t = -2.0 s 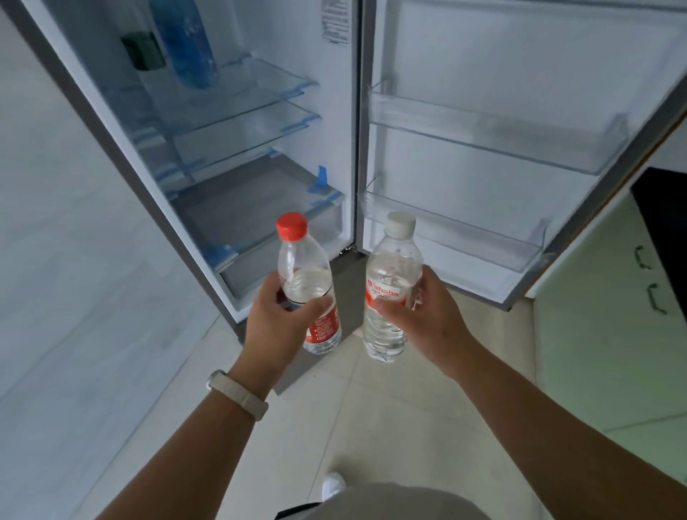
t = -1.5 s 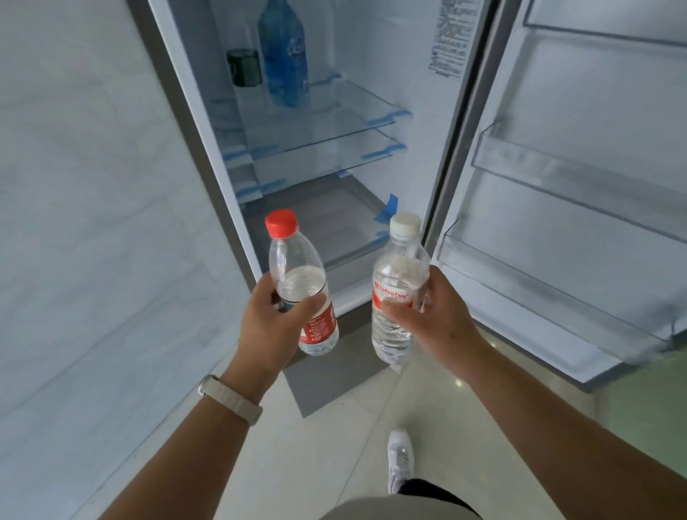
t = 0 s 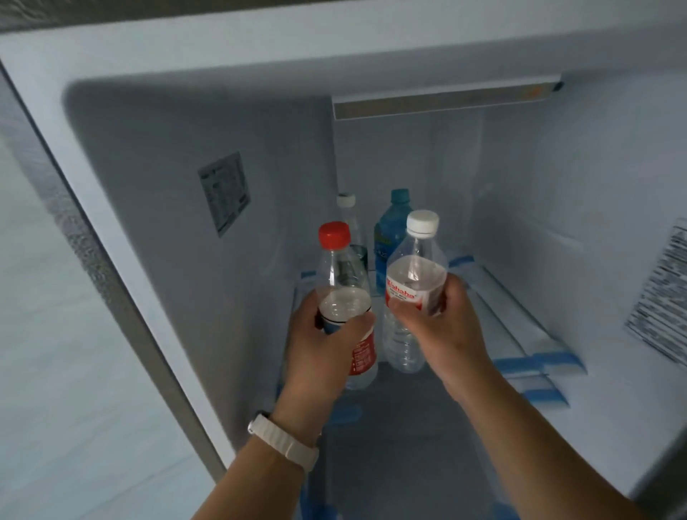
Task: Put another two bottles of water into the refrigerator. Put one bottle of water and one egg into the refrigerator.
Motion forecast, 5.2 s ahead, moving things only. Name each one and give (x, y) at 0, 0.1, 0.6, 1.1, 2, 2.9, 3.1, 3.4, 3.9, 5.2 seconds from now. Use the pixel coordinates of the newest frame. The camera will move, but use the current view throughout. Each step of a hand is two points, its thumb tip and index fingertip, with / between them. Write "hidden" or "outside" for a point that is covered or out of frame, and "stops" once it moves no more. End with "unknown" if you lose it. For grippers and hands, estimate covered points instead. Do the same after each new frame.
red-capped water bottle: (347, 308) (345, 309) (342, 311) (353, 287) (350, 274) (350, 274) (350, 274) (350, 274) hidden hidden
white-capped water bottle with red and white label: (413, 292) (409, 296) (403, 301) (401, 278) (400, 268) (400, 268) (400, 268) hidden hidden hidden
left hand: (368, 313)/(358, 293) (367, 313)/(353, 293) (366, 330)/(349, 305) (379, 330)/(362, 307) (370, 337)/(331, 305) outside/(305, 509) outside outside unknown
right hand: (389, 304)/(413, 275) (385, 308)/(408, 280) (383, 338)/(400, 304) (383, 329)/(398, 307) (402, 341)/(419, 312) outside/(343, 479) outside outside unknown

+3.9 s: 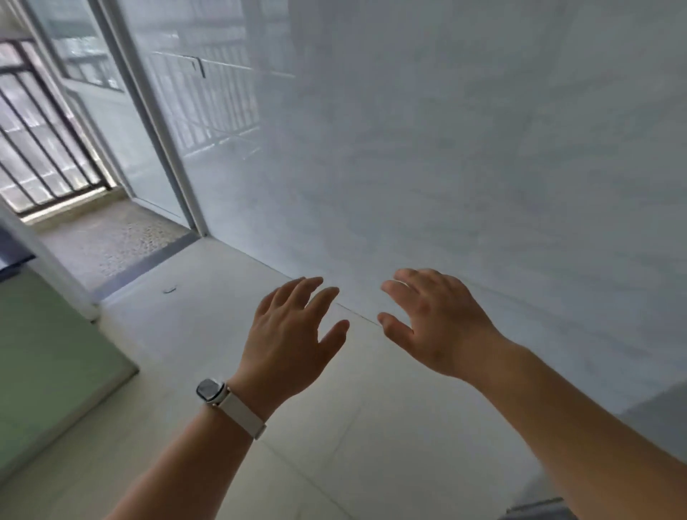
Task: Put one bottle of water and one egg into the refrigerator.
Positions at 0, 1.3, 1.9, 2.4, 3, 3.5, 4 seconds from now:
left hand: (343, 322)/(329, 293) (1, 346)/outside outside outside outside unknown
right hand: (383, 314)/(390, 297) (9, 288)/outside outside outside outside outside outside

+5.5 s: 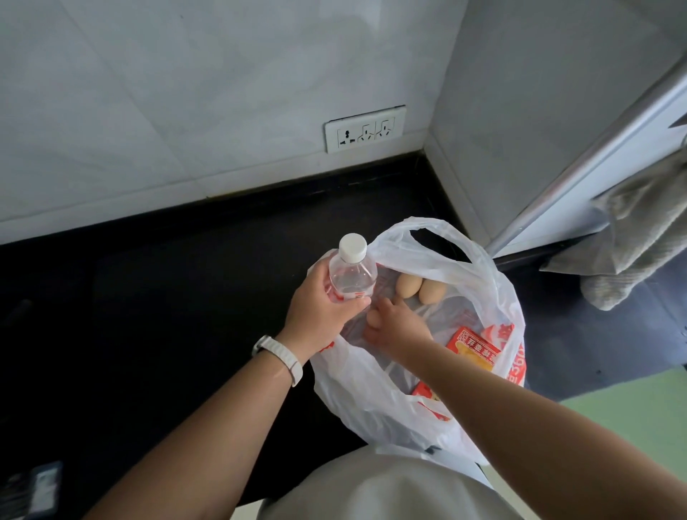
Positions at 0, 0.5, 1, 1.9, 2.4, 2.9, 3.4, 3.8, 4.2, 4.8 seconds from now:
clear white-capped water bottle: (352, 274) (357, 273) (365, 269) outside hidden hidden hidden hidden hidden hidden
brown egg: (374, 317) (398, 319) (432, 293) (246, 505) outside hidden hidden hidden hidden hidden
left hand: (369, 299)/(343, 253) (375, 304)/(358, 263) (404, 297)/(360, 249) outside unknown
right hand: (366, 326)/(378, 303) (389, 321)/(385, 322) (409, 303)/(407, 292) outside outside unknown

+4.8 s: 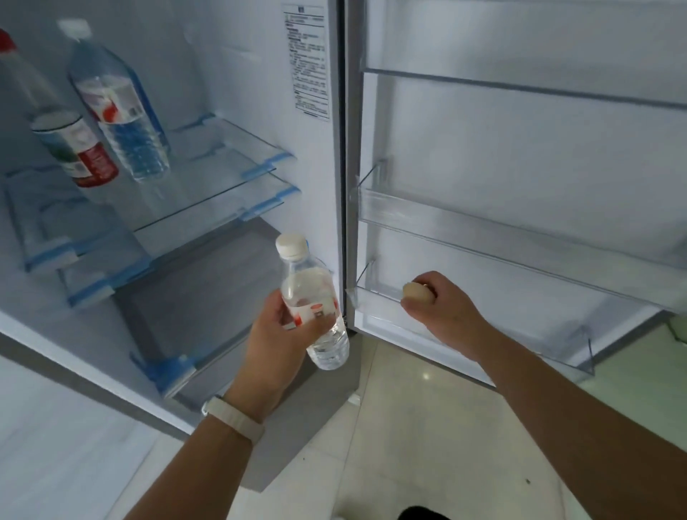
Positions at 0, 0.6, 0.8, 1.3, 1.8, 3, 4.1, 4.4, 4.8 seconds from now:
clear white-capped water bottle: (313, 305) (323, 275) (323, 273) (323, 264) (300, 237) (111, 111) (113, 138) stops
brown egg: (416, 294) (391, 288) (387, 296) (387, 294) hidden hidden hidden hidden hidden
left hand: (330, 314)/(312, 291) (341, 281)/(325, 263) (342, 275)/(324, 262) (343, 267)/(322, 254) (319, 247)/(302, 232) (139, 123)/(117, 105) (126, 170)/(107, 151) (168, 253)/(139, 234) (158, 404)/(109, 394)
right hand: (403, 300)/(411, 288) (389, 300)/(391, 288) (389, 299)/(383, 290) (388, 299)/(379, 285) (350, 272)/(348, 258) (149, 163)/(156, 159) (183, 200)/(178, 180) (202, 252)/(192, 230) (166, 371)/(153, 349)

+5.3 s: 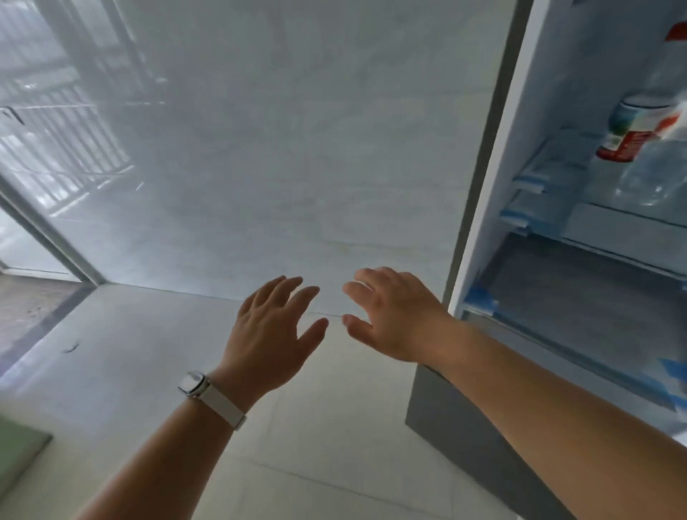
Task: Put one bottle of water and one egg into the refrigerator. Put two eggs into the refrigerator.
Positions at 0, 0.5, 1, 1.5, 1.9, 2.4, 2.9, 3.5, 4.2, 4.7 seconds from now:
left hand: (324, 319)/(314, 289) (26, 404)/(40, 371) outside outside outside outside unknown
right hand: (342, 313)/(347, 285) (63, 386)/(78, 349) outside outside outside outside unknown

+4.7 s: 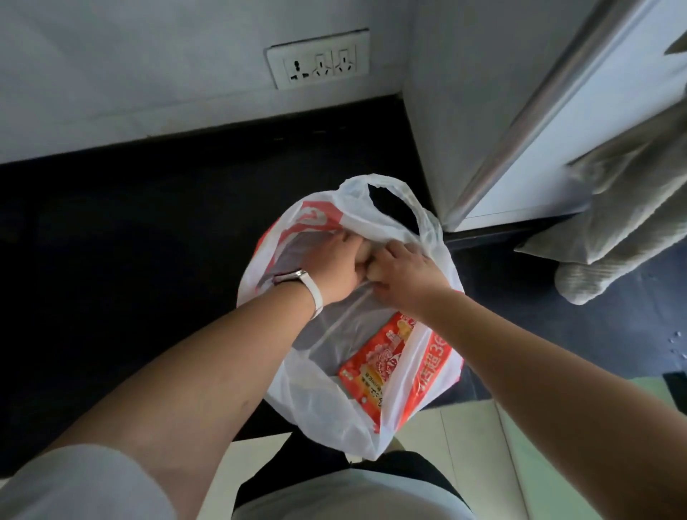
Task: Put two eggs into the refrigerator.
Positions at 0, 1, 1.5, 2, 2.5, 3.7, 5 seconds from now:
brown egg: (363, 251) (302, 276) (128, 398) outside outside outside hidden
brown egg: (375, 265) (354, 278) (192, 367) outside outside outside hidden
left hand: (363, 264)/(363, 237) (323, 274)/(320, 256) (135, 401)/(144, 365) outside outside outside unknown
right hand: (377, 287)/(379, 264) (337, 274)/(338, 277) (161, 360)/(168, 370) outside outside outside unknown

